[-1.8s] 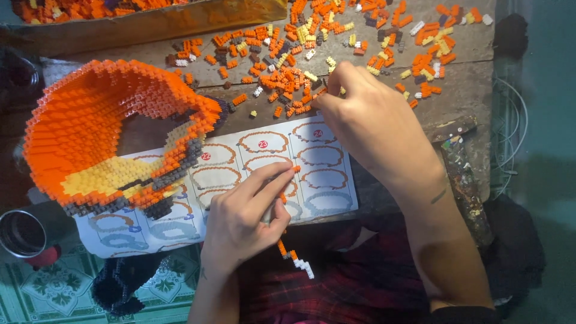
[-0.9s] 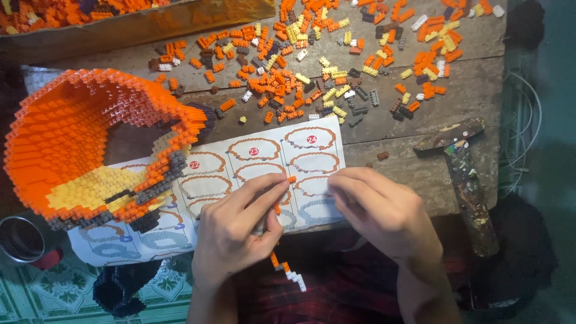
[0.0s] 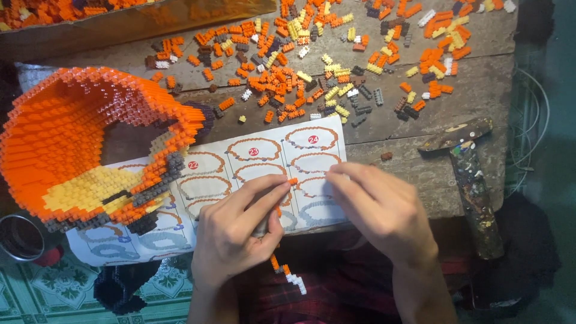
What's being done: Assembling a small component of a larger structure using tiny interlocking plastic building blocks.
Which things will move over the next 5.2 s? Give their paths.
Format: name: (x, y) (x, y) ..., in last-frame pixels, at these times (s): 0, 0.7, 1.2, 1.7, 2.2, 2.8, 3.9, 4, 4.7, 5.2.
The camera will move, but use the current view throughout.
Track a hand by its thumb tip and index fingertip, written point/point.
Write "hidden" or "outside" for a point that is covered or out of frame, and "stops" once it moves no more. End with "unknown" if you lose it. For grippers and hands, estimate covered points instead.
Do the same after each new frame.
zigzag strip of orange, white and grey blocks: (274, 259) (279, 261) (285, 256) (288, 257) (285, 253) (272, 259) stops
left hand: (270, 213)/(286, 183) (275, 213)/(287, 175) (283, 211)/(292, 187) (280, 212)/(287, 186) (280, 208)/(291, 183) (277, 208)/(286, 191) (280, 206)/(284, 194) (280, 205)/(284, 193) (280, 206)/(284, 192) (275, 209)/(286, 192)
right hand: (331, 188)/(330, 175) (376, 161)/(375, 145) (353, 135)/(348, 135) (320, 95)/(324, 96) (338, 203)/(331, 186) (340, 208)/(331, 189) (314, 205)/(312, 197) (307, 205)/(305, 198) (307, 201)/(305, 194) (329, 203)/(324, 194)

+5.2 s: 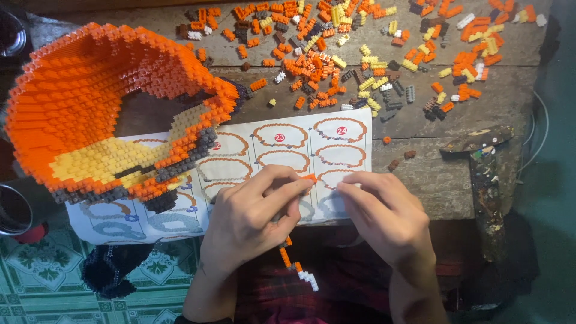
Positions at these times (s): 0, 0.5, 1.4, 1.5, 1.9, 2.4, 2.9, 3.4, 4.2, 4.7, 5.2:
small orange block: hidden hidden hidden hidden hidden hidden hidden (399, 30) (342, 187) (334, 185) (324, 183)
left hand: (290, 200)/(305, 183) (293, 200)/(309, 180) (292, 194)/(312, 170) (292, 193)/(311, 171) (292, 192)/(311, 171) (292, 192)/(311, 171) (294, 194)/(312, 171) (293, 193)/(313, 171) (294, 197)/(311, 179) stops
right hand: (344, 198)/(343, 188) (343, 199)/(340, 190) (416, 11)/outside outside outside outside outside (413, 42)/(407, 26) (358, 210)/(348, 187) (351, 201)/(340, 184) (335, 199)/(332, 183)

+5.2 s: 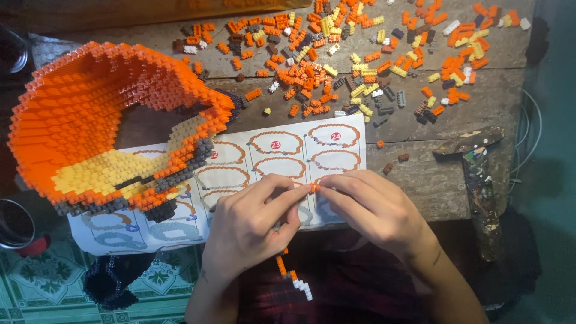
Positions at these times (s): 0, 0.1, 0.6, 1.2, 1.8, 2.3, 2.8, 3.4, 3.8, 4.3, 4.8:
small orange block: hidden hidden hidden hidden hidden hidden (333, 91) (341, 195) (341, 196) (328, 197) (328, 197)
left hand: (290, 205)/(305, 188) (289, 205)/(306, 188) (288, 206)/(304, 188) (289, 206)/(305, 188) (288, 206)/(311, 186) (287, 207)/(317, 186) (286, 207)/(316, 186) (288, 212)/(310, 193) stops
right hand: (328, 204)/(325, 189) (328, 204)/(323, 190) (328, 204)/(323, 191) (327, 203)/(322, 192) (337, 165)/(339, 157) (331, 82)/(332, 78) (340, 102)/(346, 98) (348, 215)/(345, 198) (349, 210)/(348, 200) (335, 213)/(337, 205) (334, 209)/(336, 204)

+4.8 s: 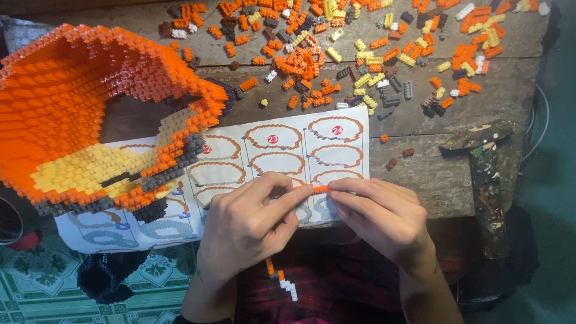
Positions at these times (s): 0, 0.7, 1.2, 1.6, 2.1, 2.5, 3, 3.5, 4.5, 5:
zigzag strip of orange, white and grey blocks: (269, 263) (269, 261) (273, 259) (280, 240) (277, 241) (276, 245) (277, 250) (279, 251) (280, 254) (266, 263)
tiny orange block: (383, 139) (383, 139) (383, 139) (383, 139) (383, 139) (383, 139) (383, 139) (383, 139) (369, 189) (331, 189)
left hand: (289, 210)/(309, 188) (291, 207)/(309, 186) (285, 203)/(300, 186) (250, 189)/(274, 183) (253, 178)/(275, 180) (290, 186)/(287, 176) (310, 190)/(313, 182) (304, 188)/(307, 186) (305, 189)/(305, 187) (306, 191)/(310, 186)
right hand: (335, 202)/(337, 198) (336, 203)/(335, 194) (335, 203)/(331, 191) (334, 191)/(325, 194) (338, 186)/(327, 192) (333, 191)/(332, 186) (340, 192)/(338, 183) (390, 153)/(391, 136) (369, 200)/(373, 185) (339, 203)/(336, 193)

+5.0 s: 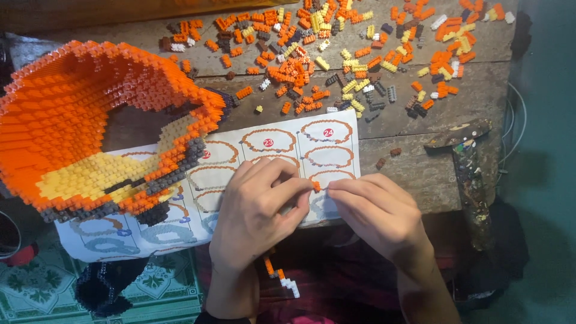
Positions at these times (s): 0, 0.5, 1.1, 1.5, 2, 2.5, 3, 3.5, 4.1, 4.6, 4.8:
zigzag strip of orange, white and grey blocks: (268, 263) (265, 261) (265, 262) (267, 264) (286, 247) (287, 247) (287, 247) (286, 247) stops
small orange block: hidden hidden hidden hidden hidden (338, 191) (332, 187) (325, 190) stops
right hand: (336, 203)/(333, 193) (328, 201)/(331, 195) (328, 202)/(328, 195) (333, 182)/(329, 171) (316, 98)/(312, 93) (340, 198)/(342, 190) (342, 206)/(335, 187) (338, 202)/(329, 193) stops

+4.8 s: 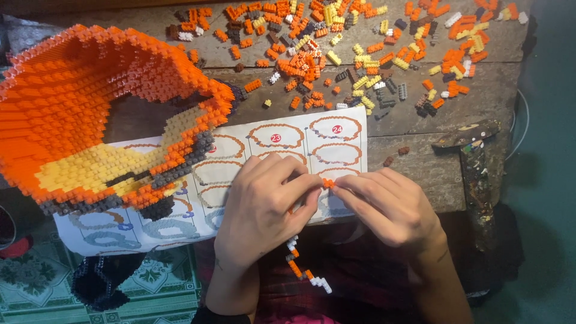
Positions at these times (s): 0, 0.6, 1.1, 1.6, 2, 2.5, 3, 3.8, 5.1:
zigzag strip of orange, white and grey blocks: (292, 245) (292, 245) (293, 245) (295, 243) (296, 242) (297, 242) (295, 244) (293, 248) (290, 181)
small orange block: hidden hidden hidden hidden hidden hidden hidden (366, 187) (340, 192)
right hand: (344, 197)/(338, 188) (344, 198)/(339, 188) (347, 200)/(337, 184) (347, 204)/(336, 181) (348, 203)/(338, 183) (346, 203)/(337, 184) (326, 100)/(327, 92) (369, 210)/(369, 188) (352, 213)/(348, 196)

